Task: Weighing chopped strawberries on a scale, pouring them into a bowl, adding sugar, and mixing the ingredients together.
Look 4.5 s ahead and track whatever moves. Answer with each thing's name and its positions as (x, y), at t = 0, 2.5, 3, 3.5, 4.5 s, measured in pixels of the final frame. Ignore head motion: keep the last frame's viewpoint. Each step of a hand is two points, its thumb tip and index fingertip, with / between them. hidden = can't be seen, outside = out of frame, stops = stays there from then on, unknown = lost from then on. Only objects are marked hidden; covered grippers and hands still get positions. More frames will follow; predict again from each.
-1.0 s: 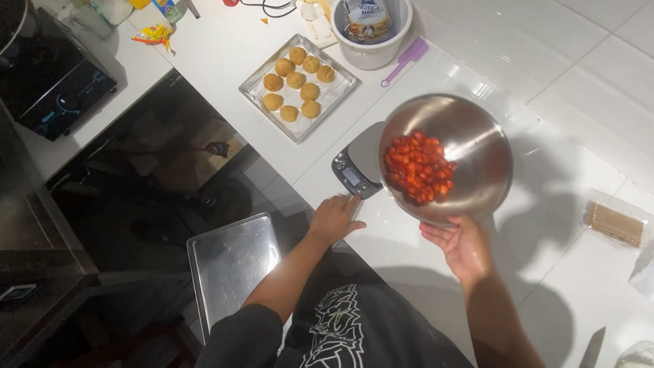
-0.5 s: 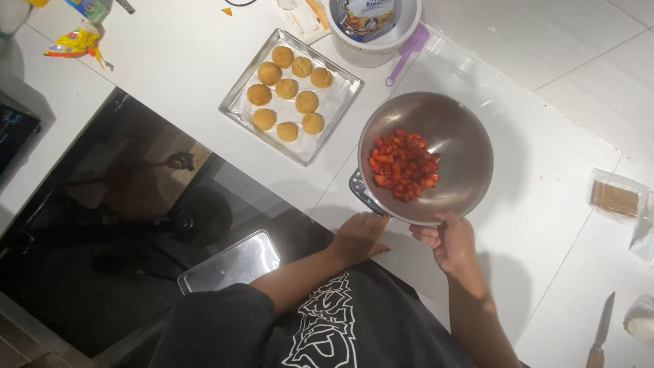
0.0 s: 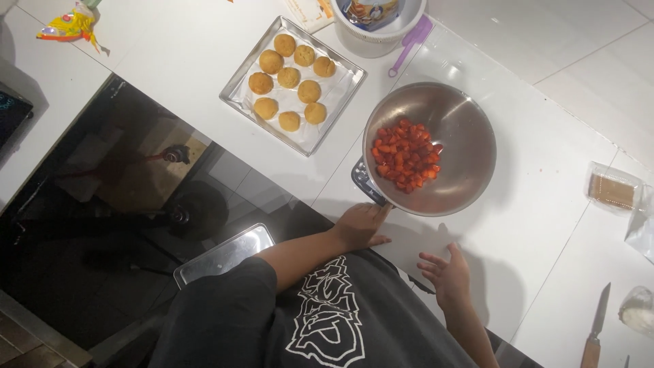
green sugar bag: hidden outside outside outside (487, 178)
left hand: (389, 242)/(391, 201) outside unknown

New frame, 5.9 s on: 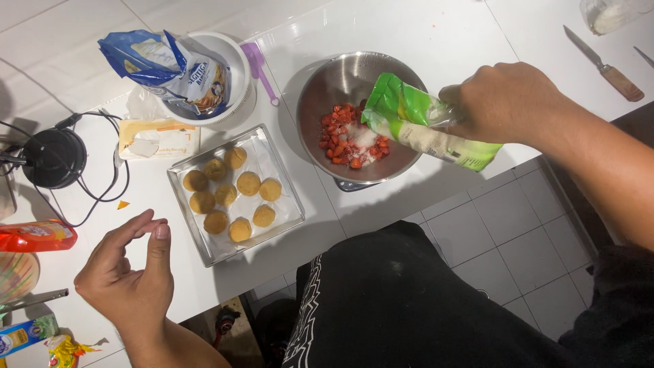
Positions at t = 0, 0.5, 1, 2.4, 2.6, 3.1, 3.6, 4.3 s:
green sugar bag: (427, 125) (426, 119) (428, 121) (427, 130) (430, 131) (426, 129) (425, 125) (474, 113)
left hand: (158, 221)/(146, 214) (158, 220)/(145, 212) (162, 220)/(148, 210) (161, 219)/(146, 209) (163, 219)/(149, 208) (163, 217)/(148, 207) (166, 217)/(151, 207) (281, 216)/(263, 190)
right hand: (437, 131)/(467, 116) (438, 127)/(461, 109) (442, 129)/(471, 116) (443, 131)/(472, 124) (443, 133)/(468, 126) (443, 132)/(467, 125) (446, 129)/(466, 121) (467, 141)/(488, 123)

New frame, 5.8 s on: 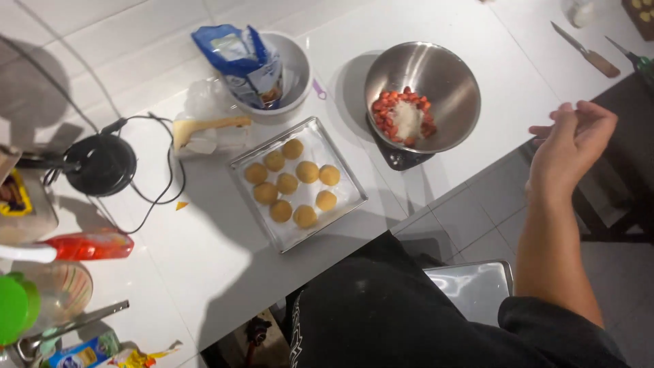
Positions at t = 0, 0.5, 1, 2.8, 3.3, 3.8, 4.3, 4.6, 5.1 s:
steel mixing bowl of chopped strawberries: (422, 98) (422, 98) (500, 69) stops
metal wire whisk: hidden hidden hidden outside outside outside outside outside (552, 61)
right hand: (571, 110)/(577, 107) (444, 140)/(434, 143) (520, 112)/(517, 110) unknown

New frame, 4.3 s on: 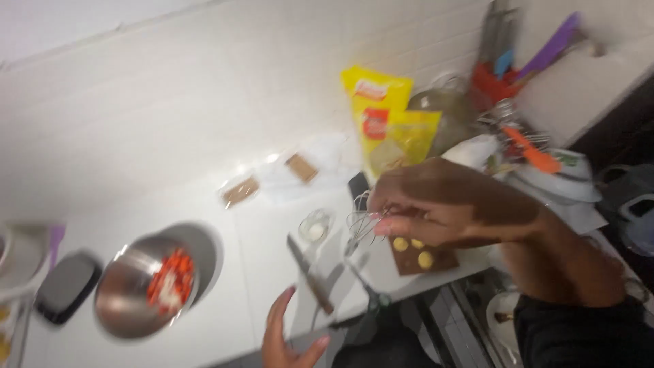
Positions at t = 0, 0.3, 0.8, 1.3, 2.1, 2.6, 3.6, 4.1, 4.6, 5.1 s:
steel mixing bowl of chopped strawberries: (146, 287) (146, 287) (146, 287) (152, 286) (165, 286) (167, 287) (164, 289) (165, 288) (166, 286) (171, 289)
metal wire whisk: (366, 221) outside (178, 298) (158, 287) (148, 291) (168, 302) (164, 296) (146, 281) (158, 307) (144, 277)
left hand: (330, 348)/(290, 294) outside (121, 367)/outside (114, 337)/(97, 322) (120, 328)/(109, 310) (119, 333)/(109, 316) (111, 325)/(105, 308) (113, 326)/(108, 309) (115, 321)/(108, 308) (113, 313)/(111, 296)
right hand: (379, 224)/(379, 214) outside/(214, 333) (202, 303)/(203, 300) (171, 284)/(185, 287) (160, 295)/(174, 304) (176, 284)/(199, 287) (171, 289)/(190, 298) (158, 284)/(178, 293) (173, 289)/(193, 296) (147, 278)/(166, 266)

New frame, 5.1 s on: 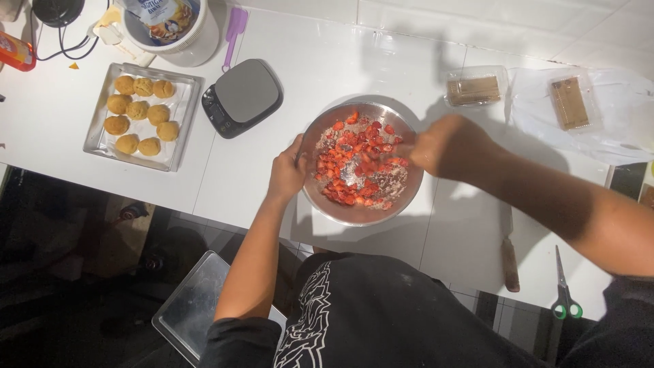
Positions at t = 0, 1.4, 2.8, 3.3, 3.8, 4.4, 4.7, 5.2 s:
steel mixing bowl of chopped strawberries: (361, 163) (371, 159) (375, 160) (377, 165) (375, 165) (380, 162) stops
metal wire whisk: (390, 155) (387, 166) (396, 204) (420, 174) (410, 135) (415, 199) (409, 168) (372, 145)
left hand: (303, 156)/(301, 135) (314, 169)/(310, 147) (317, 171)/(311, 149) (318, 167)/(313, 146) (317, 161)/(316, 139) (321, 168)/(316, 145) (324, 166)/(320, 143) (322, 163)/(322, 140)
right hand: (402, 161)/(422, 158) (410, 194)/(410, 189) (430, 204)/(422, 213) (459, 186)/(454, 195) (444, 146)/(458, 165) (451, 208)/(450, 222) (425, 173)/(419, 164) (352, 121)/(370, 159)

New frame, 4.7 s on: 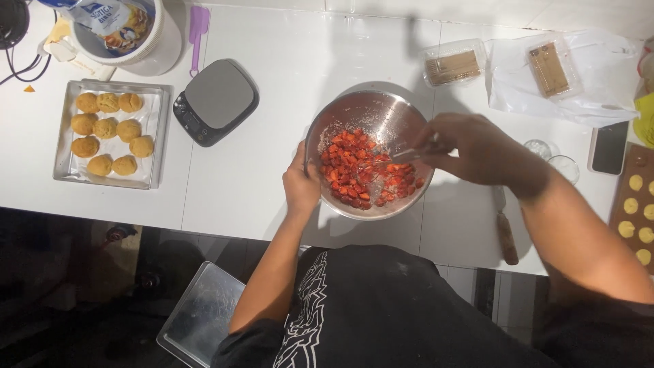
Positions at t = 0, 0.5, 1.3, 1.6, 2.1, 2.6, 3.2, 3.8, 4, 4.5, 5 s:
metal wire whisk: (399, 158) (358, 139) (386, 112) (347, 132) (354, 152) (388, 139) (363, 129) (361, 127) (372, 137) (373, 135) (377, 131)
left hand: (312, 164)/(304, 141) (310, 162)/(306, 138) (311, 160)/(307, 137) (309, 151)/(306, 132) (308, 148)/(306, 134) (308, 147)/(305, 133) (323, 197)/(304, 175) (316, 186)/(303, 161) (311, 179)/(300, 154) (308, 173)/(302, 144) (307, 166)/(301, 145)
right hand: (415, 162)/(408, 153) (334, 117)/(358, 154) (360, 88)/(382, 121) (321, 123)/(349, 149) (330, 143)/(357, 168) (363, 127)/(389, 155) (339, 109)/(365, 138) (336, 105)/(359, 134) (353, 110)/(377, 140) (344, 110)/(370, 138) (349, 103)/(375, 133)

